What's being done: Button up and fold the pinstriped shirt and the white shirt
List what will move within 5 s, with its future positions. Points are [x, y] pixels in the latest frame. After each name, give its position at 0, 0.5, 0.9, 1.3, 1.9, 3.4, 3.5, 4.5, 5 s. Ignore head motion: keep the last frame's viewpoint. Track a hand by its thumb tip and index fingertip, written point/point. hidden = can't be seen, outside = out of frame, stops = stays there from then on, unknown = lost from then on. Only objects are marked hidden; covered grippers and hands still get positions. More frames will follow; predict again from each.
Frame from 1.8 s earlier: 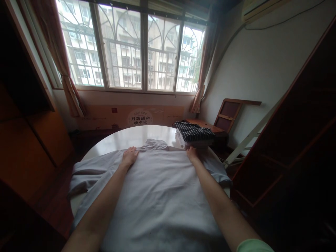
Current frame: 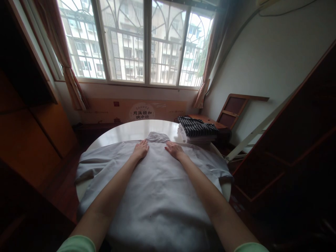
left hand: [148, 146]/[148, 142] [149, 147]/[148, 142] [133, 149]/[132, 144] [116, 149]/[116, 146] [110, 148]/[109, 149] [117, 150]/[111, 146] [116, 151]/[111, 146] unknown

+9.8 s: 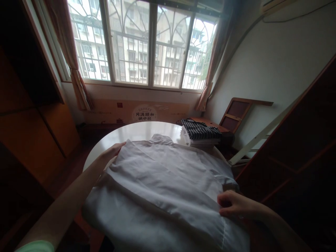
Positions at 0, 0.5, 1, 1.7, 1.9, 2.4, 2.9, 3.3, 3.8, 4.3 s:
right hand: [221, 214]/[226, 214] [224, 216]/[230, 217] [220, 210]/[222, 209] [197, 172]/[197, 164] [195, 170]/[195, 162] [191, 167]/[192, 160] [190, 167]/[191, 159] unknown

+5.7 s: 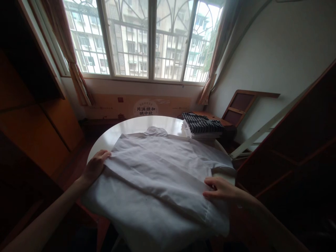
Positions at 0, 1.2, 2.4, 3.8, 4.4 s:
right hand: [204, 194]/[211, 194] [209, 207]/[218, 205] [209, 206]/[219, 202] [179, 193]/[173, 178] [206, 164]/[203, 167]

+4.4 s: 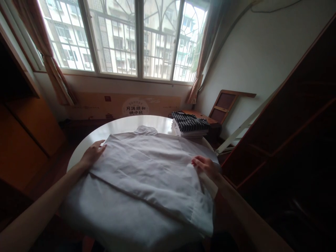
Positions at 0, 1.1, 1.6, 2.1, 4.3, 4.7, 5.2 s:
white long-sleeved shirt: [144, 174] [144, 171] [143, 173] [144, 173] [146, 172] [146, 173] [148, 159]
left hand: [106, 146]/[105, 141] [85, 156]/[87, 160] [83, 168]/[85, 169] unknown

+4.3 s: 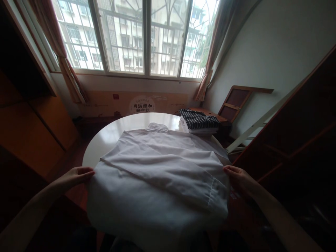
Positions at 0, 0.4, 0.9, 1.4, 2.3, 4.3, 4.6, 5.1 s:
white long-sleeved shirt: [156, 169] [157, 170] [157, 156] [156, 161] stops
left hand: [96, 173]/[97, 174] [97, 177]/[98, 175] [112, 149]/[110, 151] [109, 160]/[109, 159] [107, 161]/[98, 165] [103, 154]/[95, 159] [100, 173]/[104, 156] [99, 174]/[97, 172]
right hand: [223, 168]/[222, 171] [225, 178]/[225, 178] [212, 153]/[212, 154] [215, 167]/[213, 164] [216, 167]/[215, 167] [224, 164]/[223, 164] [225, 177]/[219, 160] [226, 174]/[226, 168]

